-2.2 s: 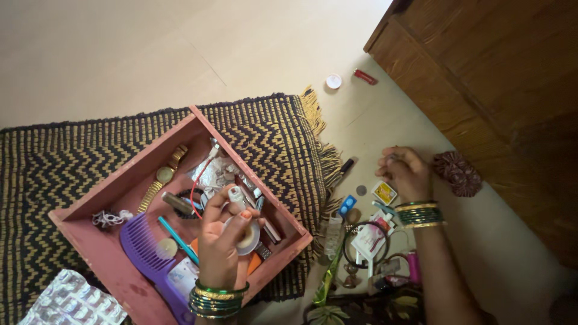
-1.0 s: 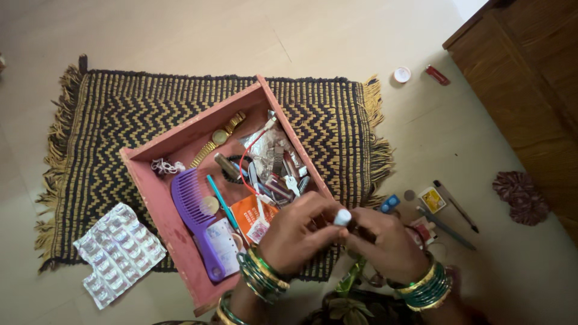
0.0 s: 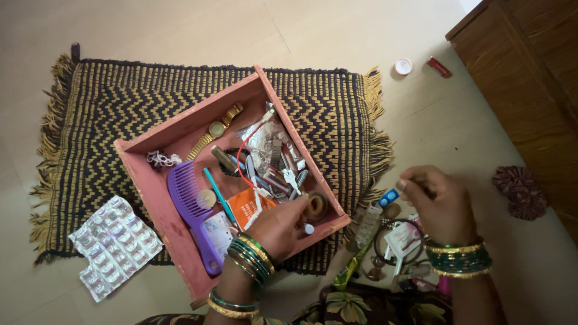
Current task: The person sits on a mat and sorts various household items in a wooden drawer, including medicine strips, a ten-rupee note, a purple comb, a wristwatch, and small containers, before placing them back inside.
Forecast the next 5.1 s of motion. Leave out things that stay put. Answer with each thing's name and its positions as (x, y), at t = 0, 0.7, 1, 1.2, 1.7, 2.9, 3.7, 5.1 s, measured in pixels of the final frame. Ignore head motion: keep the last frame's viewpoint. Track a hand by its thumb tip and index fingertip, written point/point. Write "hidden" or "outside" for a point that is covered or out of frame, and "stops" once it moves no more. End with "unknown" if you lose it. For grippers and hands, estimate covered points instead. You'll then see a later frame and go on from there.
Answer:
small blue plastic sharpener: (388, 198) (388, 198) (387, 200) (388, 202) (387, 203) hidden hidden (232, 178)
left hand: (305, 230)/(305, 213) (273, 179)/(267, 179) (280, 177)/(267, 156) (283, 181)/(278, 167) (286, 182)/(282, 170) (353, 208)/(347, 190) (336, 195)/(349, 196) (227, 179)/(222, 177)
right hand: (404, 181)/(406, 175) (406, 191)/(402, 187) (396, 207)/(393, 193) (390, 209)/(398, 200) (385, 208)/(392, 196) (393, 204)/(386, 186) (382, 201)/(380, 196) (429, 200)/(434, 199)

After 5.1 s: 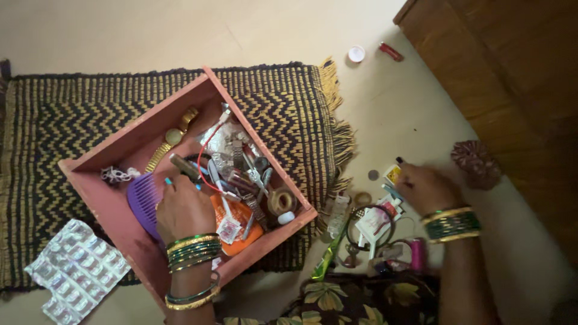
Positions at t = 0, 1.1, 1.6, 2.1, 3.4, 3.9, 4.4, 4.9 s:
small blue plastic sharpener: (198, 187) hidden (209, 193) stops
left hand: (193, 188)/(187, 187) (213, 177)/(213, 176) (287, 196)/(304, 212) (268, 207)/(261, 215) (277, 223)/(299, 191) (302, 204)/(318, 171) (298, 273)/(304, 260) outside
right hand: (399, 182)/(404, 181) (369, 177)/(375, 182) (299, 235)/(303, 221) (438, 149)/(438, 145) (381, 180)/(390, 176) (534, 222)/(523, 200) outside (332, 240)/(324, 234)

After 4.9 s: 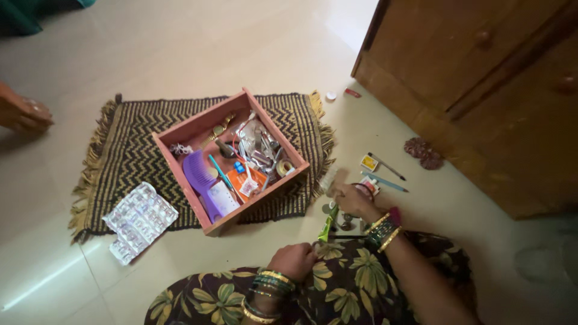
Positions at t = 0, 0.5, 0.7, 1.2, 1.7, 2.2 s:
left hand: (316, 252)/(310, 257) (317, 254)/(310, 250) (316, 253)/(311, 249) (314, 253)/(308, 249) (330, 276)/(328, 278) (329, 273)/(327, 275)
right hand: (335, 196)/(329, 194) (338, 194)/(341, 193) (330, 192)/(338, 186) (341, 195)/(342, 192) (328, 209)/(335, 203) (332, 214)/(337, 212)

